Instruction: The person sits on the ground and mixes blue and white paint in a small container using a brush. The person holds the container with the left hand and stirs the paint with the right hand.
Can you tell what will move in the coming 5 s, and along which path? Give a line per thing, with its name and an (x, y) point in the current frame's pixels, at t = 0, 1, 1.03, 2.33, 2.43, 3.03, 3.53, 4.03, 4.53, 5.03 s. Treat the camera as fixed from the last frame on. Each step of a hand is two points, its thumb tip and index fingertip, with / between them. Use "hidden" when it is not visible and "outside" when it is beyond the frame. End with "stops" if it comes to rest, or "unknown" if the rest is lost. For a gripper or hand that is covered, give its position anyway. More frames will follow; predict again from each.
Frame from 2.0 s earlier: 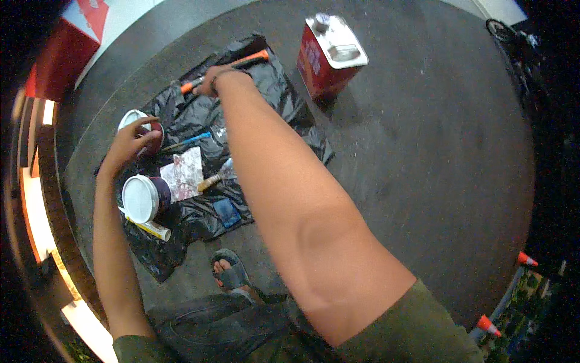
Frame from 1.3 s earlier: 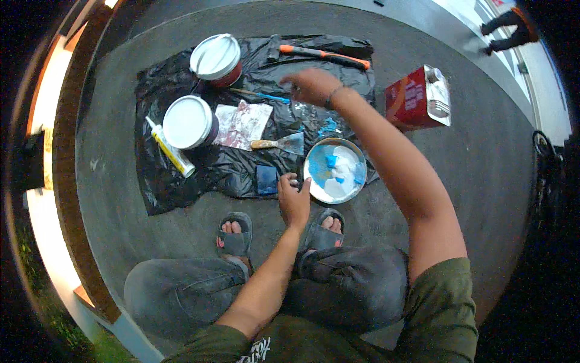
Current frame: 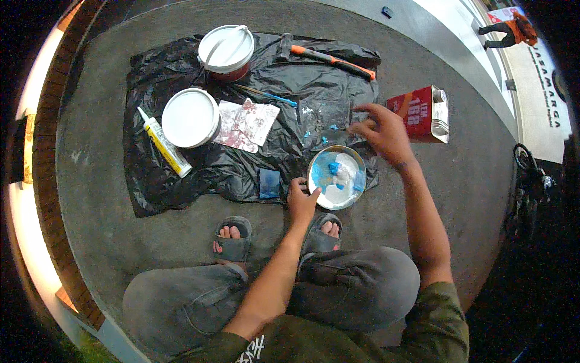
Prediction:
round paint mixing bowl: (337, 177) (337, 177) (337, 177) (341, 166) stops
putty knife with wooden handle: hidden (376, 199) (376, 200) (349, 188) (352, 192) (364, 165) (360, 195) (352, 185) (360, 175) (349, 192)
left hand: (320, 190)/(304, 181) (314, 181)/(305, 173) (316, 179)/(307, 169) (334, 161)/(323, 146) (333, 159)/(322, 145) (324, 151)/(315, 145) (316, 149)/(312, 145) (325, 151)/(318, 146) stops
right hand: (357, 127)/(358, 112) (375, 218)/(381, 203) (376, 217)/(381, 202) (355, 199)/(359, 189) (358, 202)/(361, 193) (377, 176)/(377, 167) (368, 198)/(369, 195) (363, 195)/(366, 186) (369, 184)/(371, 177) (360, 198)/(362, 192)

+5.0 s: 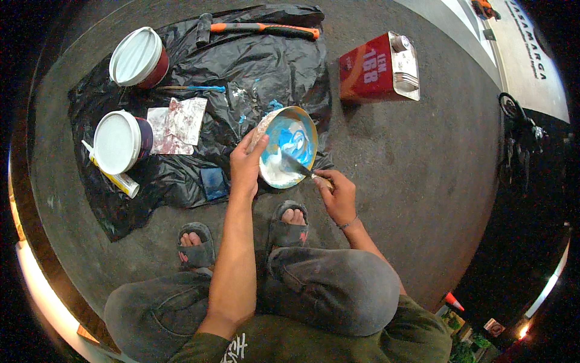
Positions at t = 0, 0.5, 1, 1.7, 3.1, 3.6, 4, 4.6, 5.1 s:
putty knife with wooden handle: (307, 172) (303, 171) (307, 166) (317, 147) (313, 171) (315, 139) (312, 135) (316, 139) (312, 170)
right hand: (318, 179)/(319, 172) (308, 177)/(308, 171) (312, 172)/(314, 167) (327, 154)/(327, 143) (323, 177)/(324, 171) (328, 153)/(328, 143) (325, 151)/(324, 139) (325, 153)/(324, 142) (324, 176)/(325, 169)

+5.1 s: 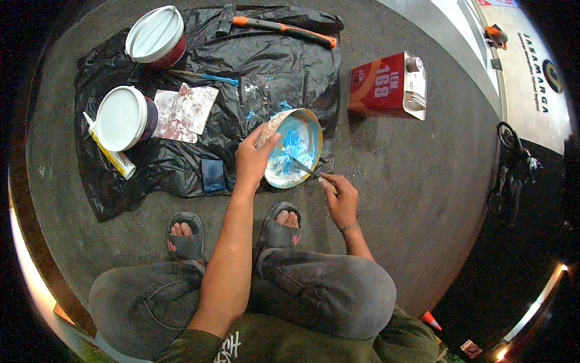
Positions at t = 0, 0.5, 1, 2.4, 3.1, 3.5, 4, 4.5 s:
putty knife with wooden handle: (314, 174) (332, 152) (322, 178) (317, 183) (320, 162) (319, 172) (320, 171) (325, 151)
left hand: (277, 136)/(269, 126) (279, 136)/(270, 126) (275, 136)/(268, 127) (276, 137)/(267, 128) (279, 137)/(269, 127) (282, 139)/(271, 129) (289, 140)/(279, 126) (289, 139)/(276, 125)
right hand: (325, 182)/(327, 175) (341, 162)/(342, 155) (328, 182)/(330, 179) (323, 188)/(325, 186) (327, 175)/(330, 168) (328, 180)/(329, 175) (327, 184)/(329, 176) (332, 166)/(334, 154)

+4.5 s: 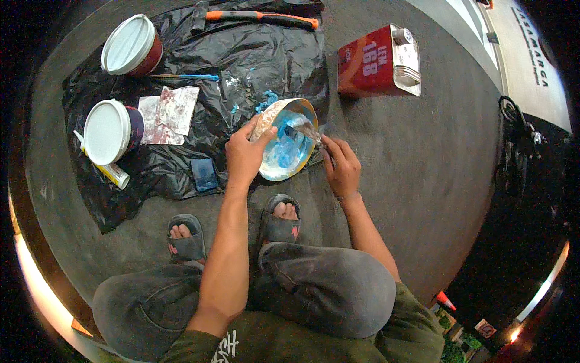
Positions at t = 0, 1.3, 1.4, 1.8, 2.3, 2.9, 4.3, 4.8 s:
putty knife with wooden handle: (316, 137) (306, 157) (312, 149) (311, 150) (321, 145) (311, 172) (304, 170) (291, 180)
left hand: (275, 129)/(261, 116) (276, 131)/(262, 117) (277, 131)/(261, 115) (266, 130)/(256, 119) (260, 131)/(253, 120) stops
right hand: (325, 152)/(325, 139) (317, 169)/(315, 157) (320, 161)/(319, 148) (323, 165)/(324, 156) (324, 161)/(326, 151) (315, 179)/(318, 171) (311, 182)/(314, 175) (300, 190)/(302, 179)

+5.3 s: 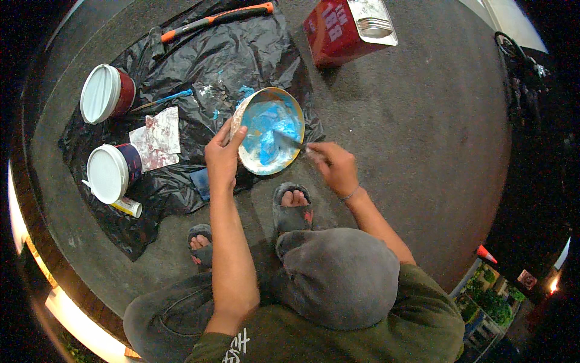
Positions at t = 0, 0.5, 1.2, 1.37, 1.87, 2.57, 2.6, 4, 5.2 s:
putty knife with wooden handle: (301, 146) (312, 154) (292, 166) (300, 149) (312, 156) (303, 143) (305, 138) (310, 148) (299, 161)
right hand: (311, 156)/(310, 147) (317, 160)/(319, 154) (307, 173)/(306, 163) (313, 157)/(312, 148) (317, 161)/(320, 154) (316, 154)/(316, 144) (317, 149)/(317, 140) (318, 155)/(319, 147) (310, 167)/(311, 159)

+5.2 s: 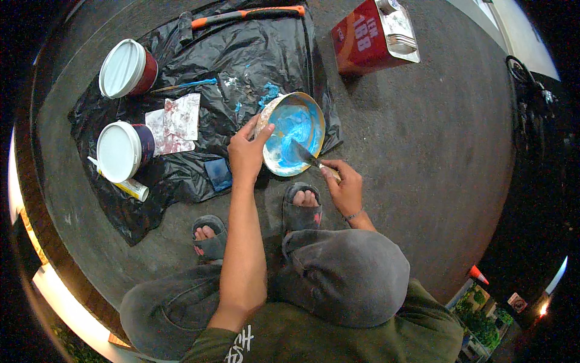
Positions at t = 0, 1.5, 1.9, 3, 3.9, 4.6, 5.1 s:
putty knife with wooden handle: (315, 162) (323, 136) (313, 164) (321, 149) (329, 135) (320, 164) (329, 128)
right hand: (325, 169)/(327, 161) (332, 150)/(332, 140) (325, 174)/(326, 165) (327, 161)/(327, 150) (338, 146)/(337, 135) (328, 174)/(329, 165) (339, 140)/(341, 133)

